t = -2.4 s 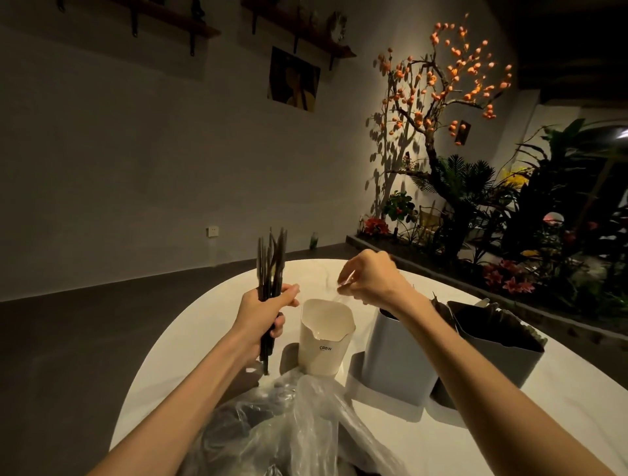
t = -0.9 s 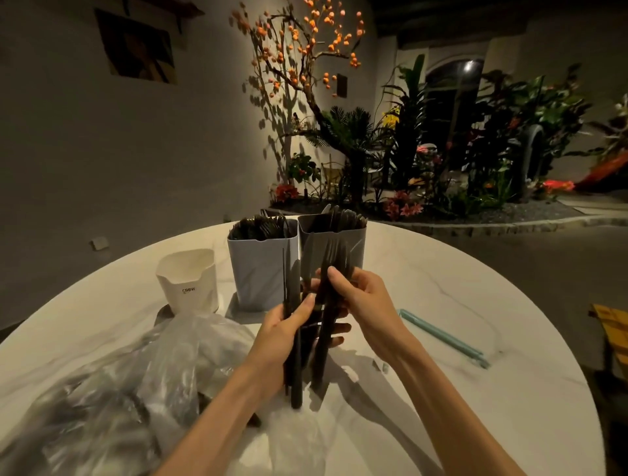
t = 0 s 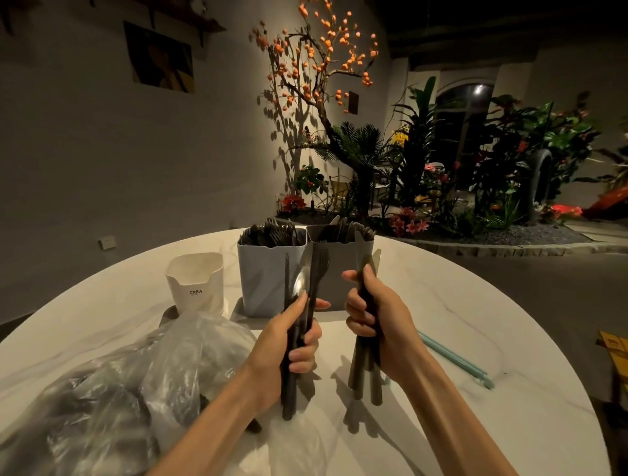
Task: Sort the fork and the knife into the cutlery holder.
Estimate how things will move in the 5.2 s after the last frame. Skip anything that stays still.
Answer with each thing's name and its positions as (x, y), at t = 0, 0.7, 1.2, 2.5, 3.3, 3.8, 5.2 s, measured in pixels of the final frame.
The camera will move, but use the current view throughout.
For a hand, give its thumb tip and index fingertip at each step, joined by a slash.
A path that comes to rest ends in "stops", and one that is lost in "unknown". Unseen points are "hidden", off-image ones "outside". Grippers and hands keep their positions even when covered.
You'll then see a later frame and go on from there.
bunch of black plastic knives: (366, 324) (364, 312) (384, 308) (363, 313) (361, 328) (361, 324) (348, 187)
black plastic fork: hidden hidden (299, 347) (306, 312) (297, 308) (297, 312) (283, 197)
left hand: (310, 296)/(332, 309) (325, 313)/(333, 332) (330, 316)/(348, 331) (312, 309)/(327, 314) (311, 305)/(317, 324) (314, 311)/(312, 334) (300, 197)/(303, 210)
right hand: (361, 268)/(339, 279) (324, 284)/(328, 279) (356, 268)/(355, 291) (348, 273)/(334, 292) (329, 283)/(342, 317) (336, 282)/(353, 331) (329, 154)/(333, 178)

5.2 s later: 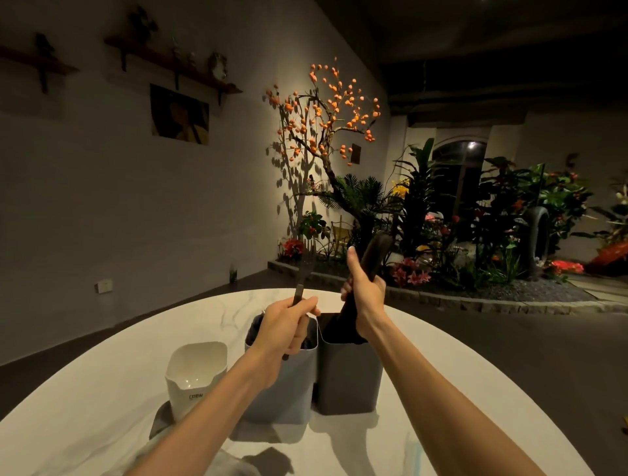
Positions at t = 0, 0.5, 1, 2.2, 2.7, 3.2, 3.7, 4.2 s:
clear plastic bag: (221, 465) (221, 465) (221, 465) (221, 465) outside outside outside outside
black plastic fork: (297, 299) (287, 296) (328, 264) hidden hidden hidden hidden hidden
left hand: (314, 300)/(318, 316) (303, 301)/(305, 318) (315, 307)/(301, 286) (231, 391)/(232, 380) outside/(144, 467) outside outside outside
right hand: (345, 251)/(347, 274) (355, 270)/(343, 277) (336, 230)/(330, 231) outside outside outside outside outside

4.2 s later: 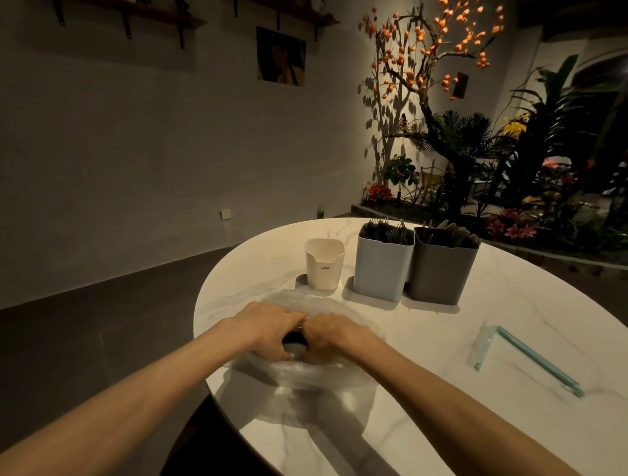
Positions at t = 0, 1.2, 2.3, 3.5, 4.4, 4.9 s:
clear plastic bag: (299, 353) (313, 347) stops
bunch of black plastic knives: hidden (366, 262) (469, 320) (463, 320) (468, 314) (454, 310)
bunch of black plastic forks: hidden (355, 280) (405, 322) (420, 328) (411, 308) (413, 318)
left hand: (295, 354)/(304, 321) (384, 285)/(372, 300) (425, 310)/(440, 321) (438, 318)/(446, 340) (418, 300)/(427, 320) (412, 303)/(433, 327)
right hand: (302, 354)/(309, 346) (385, 261)/(391, 238) (466, 283)/(449, 299) (439, 292)/(427, 305) (439, 291)/(434, 312) (418, 299)/(422, 303)

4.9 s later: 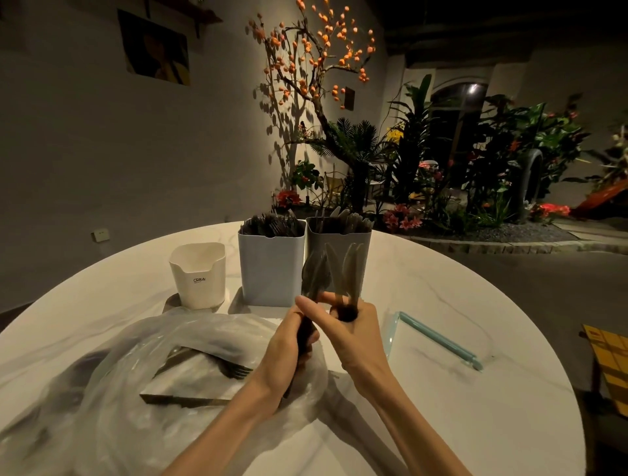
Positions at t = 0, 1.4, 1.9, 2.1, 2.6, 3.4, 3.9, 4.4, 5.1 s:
bunch of black plastic knives: (346, 304) (368, 294) (355, 317) (353, 315) (386, 156) hidden hidden hidden hidden
bunch of black plastic forks: (305, 324) (293, 300) (285, 316) (281, 316) (277, 199) (281, 183) (328, 132) (312, 174) hidden
left hand: (302, 305)/(329, 330) (313, 306)/(315, 319) (311, 319)/(296, 344) (311, 320)/(294, 344) (304, 200)/(290, 218) (308, 190)/(294, 201) (313, 205)/(304, 186) (291, 217)/(293, 215) (261, 199)/(269, 193)
right hand: (304, 300)/(310, 303) (357, 266)/(346, 281) (325, 292)/(335, 326) (320, 302)/(332, 329) (360, 141)/(375, 177) (324, 140)/(324, 151) (330, 57)/(339, 93) (314, 114)/(320, 140) (267, 179)/(270, 186)

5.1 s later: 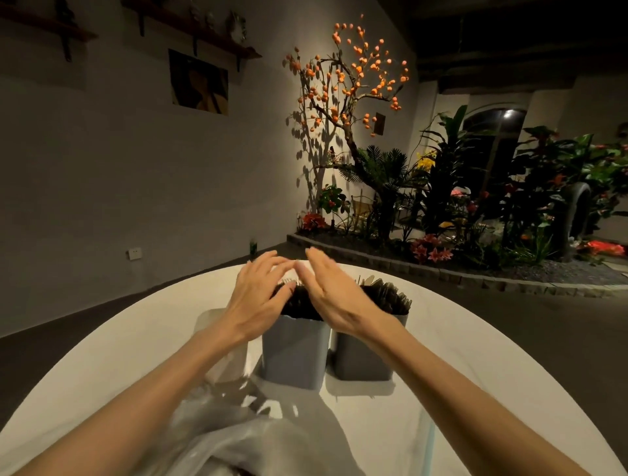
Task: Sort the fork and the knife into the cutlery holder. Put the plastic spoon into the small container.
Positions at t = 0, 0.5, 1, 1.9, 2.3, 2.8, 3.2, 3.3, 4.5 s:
clear plastic bag: (231, 442) outside outside outside outside outside outside outside outside
bunch of black plastic forks: hidden hidden hidden (210, 475) outside outside (234, 450) (247, 448) (354, 426)
bunch of clear plastic spoons: hidden hidden hidden hidden hidden hidden (176, 418) (179, 426) (310, 430)
left hand: (289, 283)/(297, 269) outside outside/(170, 417) (160, 452)/(199, 357) (169, 434)/(206, 371) (171, 433)/(207, 368) (162, 437)/(206, 366) outside/(215, 393) (355, 456)/(352, 459)
right hand: (297, 265)/(299, 263) outside outside/(227, 421) (167, 449)/(179, 403) (153, 448)/(178, 402) (166, 449)/(186, 409) (195, 451)/(191, 433) (207, 451)/(205, 438) (357, 384)/(345, 384)

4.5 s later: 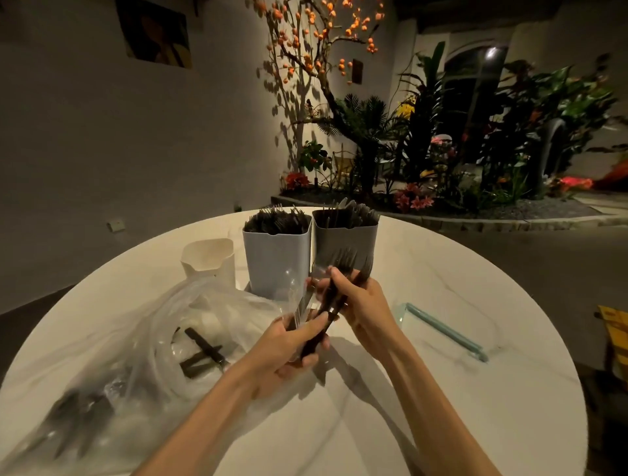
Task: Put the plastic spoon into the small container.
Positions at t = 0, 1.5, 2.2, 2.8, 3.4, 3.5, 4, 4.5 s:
bunch of black plastic forks: (331, 302) (404, 299) (378, 312) (383, 246) (309, 170) (307, 180) hidden hidden
bunch of clear plastic spoons: (294, 309) (288, 315) (311, 327) (292, 259) (241, 199) (240, 200) (240, 206) (260, 240)
left hand: (331, 320)/(331, 330) (318, 327)/(318, 332) (330, 346)/(316, 339) (310, 270)/(309, 279) (267, 205)/(269, 214) (267, 207)/(267, 215) (271, 214)/(269, 220) (294, 244)/(302, 248)
right hand: (331, 270)/(321, 274) (399, 250)/(382, 257) (346, 267)/(352, 279) (360, 205)/(381, 240) (290, 136)/(301, 153) (287, 157)/(294, 172) (268, 191)/(275, 210) (286, 215)/(277, 230)

